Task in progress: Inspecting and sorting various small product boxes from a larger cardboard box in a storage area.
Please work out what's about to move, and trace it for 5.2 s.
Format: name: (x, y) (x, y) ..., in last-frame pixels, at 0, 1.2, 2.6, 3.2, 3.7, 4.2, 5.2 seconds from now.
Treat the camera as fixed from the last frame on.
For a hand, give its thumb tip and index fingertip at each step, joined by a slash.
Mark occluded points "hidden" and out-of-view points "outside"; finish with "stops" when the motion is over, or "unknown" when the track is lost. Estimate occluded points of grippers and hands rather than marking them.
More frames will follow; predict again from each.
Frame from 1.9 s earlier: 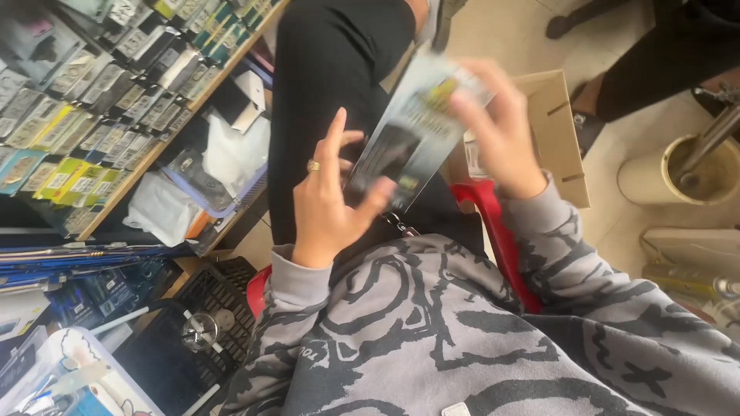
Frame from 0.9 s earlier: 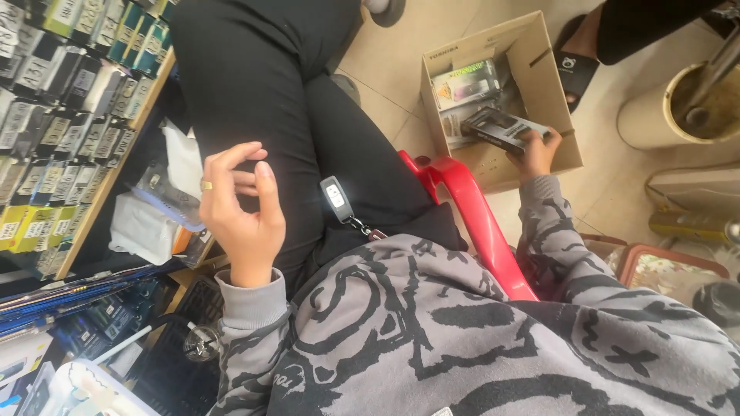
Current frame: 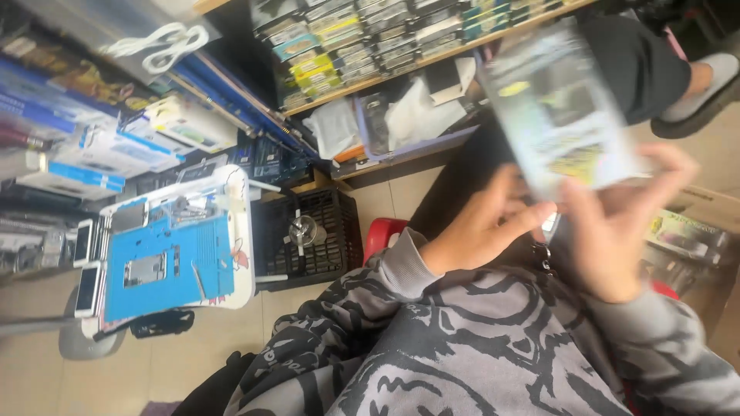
silver and black screen protector box: (557, 110) (291, 115) hidden hidden hidden hidden hidden
silver and black anti-static screen protector box: hidden hidden hidden hidden (668, 287) (674, 277) outside
left hand: (541, 207)/(544, 179) (284, 141)/(287, 137) (472, 52)/(471, 72) (728, 40)/(712, 92) outside/(656, 65) outside/(673, 50) (661, 37)/(665, 40)
right hand: (578, 182)/(645, 159) (429, 195)/(423, 187) (518, 250)/(511, 259) outside (656, 275)/(693, 301) (675, 274)/(698, 293) outside

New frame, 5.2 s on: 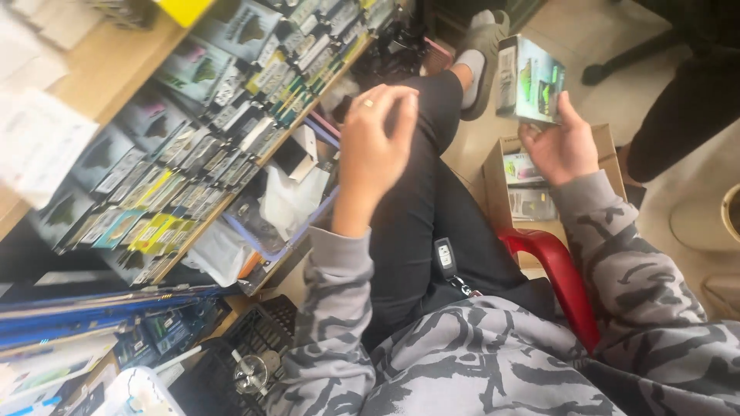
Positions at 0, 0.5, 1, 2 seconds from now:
silver and black anti-static screen protector box: (531, 81) (477, 133) stops
left hand: (411, 100)/(417, 96) (446, 158)/(426, 123) (439, 163)/(422, 133) unknown
right hand: (566, 90)/(544, 90) (523, 116)/(507, 100) (521, 118)/(511, 99) (523, 114)/(513, 100)

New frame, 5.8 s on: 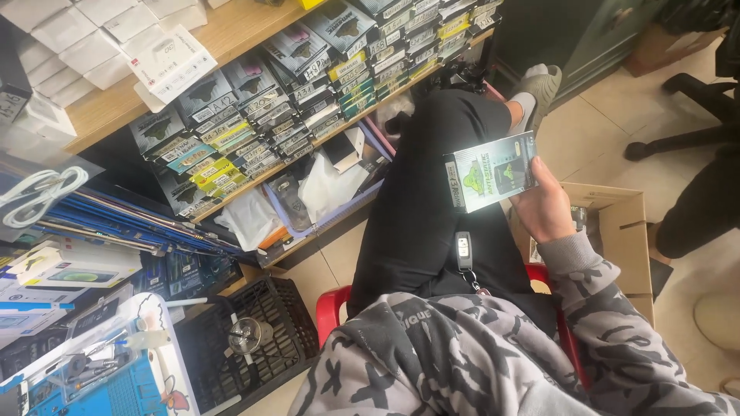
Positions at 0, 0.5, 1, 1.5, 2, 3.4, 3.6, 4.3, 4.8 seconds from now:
silver and black anti-static screen protector box: (491, 172) (512, 162) (501, 213) (507, 182) (501, 178) (507, 180) (519, 177) (558, 180) (563, 170)
right hand: (533, 157)/(521, 144) (546, 159)/(524, 155) (535, 186)/(510, 187) (543, 151)/(512, 151) (557, 161)/(537, 148) (563, 166)/(550, 152) (577, 161)/(554, 151) (607, 146)/(607, 127) (641, 132)/(623, 115)

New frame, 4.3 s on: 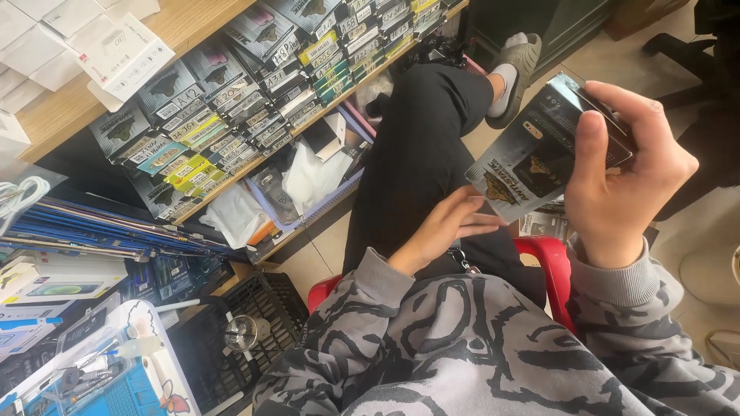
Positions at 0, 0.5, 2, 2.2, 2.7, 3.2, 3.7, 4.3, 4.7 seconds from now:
silver and black anti-static screen protector box: (546, 150) (550, 139) (602, 133) (620, 130) (636, 168) (570, 250) hidden hidden hidden
stack of white sleeves: hidden (470, 195) (471, 178) (477, 178) (486, 205) (486, 233) (475, 225) (468, 224) (468, 227)
left hand: (482, 199)/(492, 201) (477, 198)/(492, 179) (457, 182)/(471, 167) (465, 189)/(467, 166) (445, 182)/(457, 169) (501, 217)/(510, 215) (496, 214)/(490, 218) (483, 219)/(474, 208) (478, 230)/(465, 198)
right hand: (595, 109)/(595, 88) (631, 90)/(611, 74) (685, 123)/(629, 80) (719, 128)/(654, 72) (671, 152)/(651, 144) (563, 244)/(566, 247) (587, 270)/(597, 270) (565, 261)/(583, 269) (576, 147)/(563, 163)

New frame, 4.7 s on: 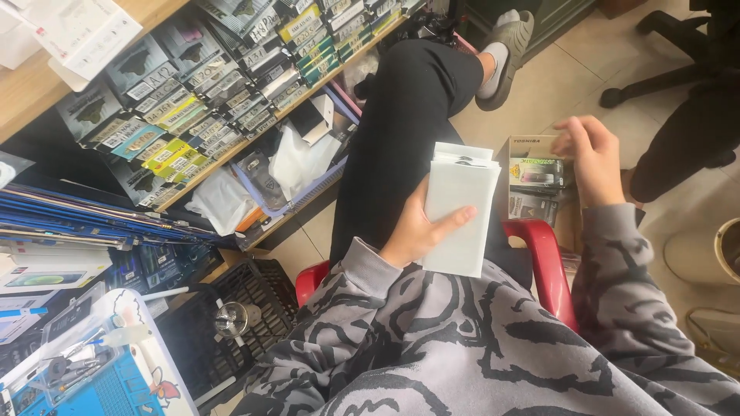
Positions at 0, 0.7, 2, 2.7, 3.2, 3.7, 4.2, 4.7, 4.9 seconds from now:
stack of white sleeves: (459, 210) (445, 211) (451, 228) (456, 219) (449, 208) (452, 213) (451, 210) stops
single white sleeve: (459, 217) (490, 183) (474, 206) (462, 221) (456, 216) (460, 220) (458, 216) stops
black screen protector with gold print: hidden hidden (510, 131) (501, 152) (484, 138) (491, 147) (486, 139) (488, 140) (482, 136)
left hand: (469, 213)/(456, 181) (448, 190)/(443, 161) (466, 211)/(471, 198) (464, 195)/(455, 224) (450, 190)/(452, 212) (455, 198)/(455, 211) (450, 193)/(456, 201) (455, 193)/(455, 215) (449, 188)/(454, 208)
right hand: (570, 127)/(556, 144) (521, 137)/(522, 128) (530, 119)/(522, 119) (534, 127)/(533, 149) (501, 166)/(476, 130) (522, 142)/(513, 99) (486, 204)/(452, 179) (491, 169)/(473, 127) (468, 193)/(439, 182)

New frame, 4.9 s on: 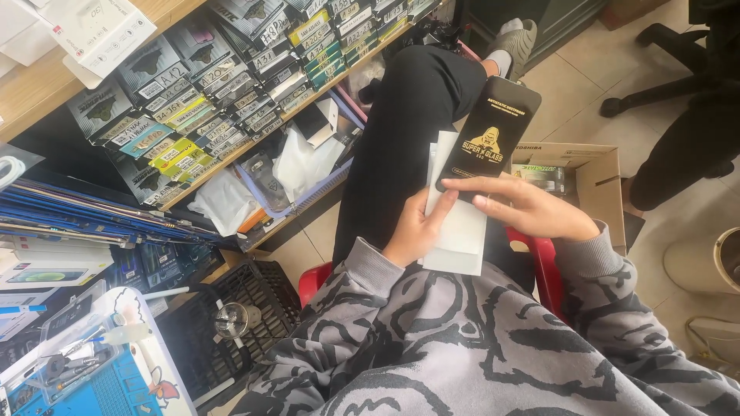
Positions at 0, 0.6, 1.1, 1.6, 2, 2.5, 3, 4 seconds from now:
right hand: (473, 196)/(444, 185) (502, 151)/(495, 106) (513, 148)/(485, 131) (491, 196)/(462, 193) (529, 148)/(505, 119) (480, 190)/(452, 180) (517, 139)/(513, 93) (484, 196)/(457, 179)

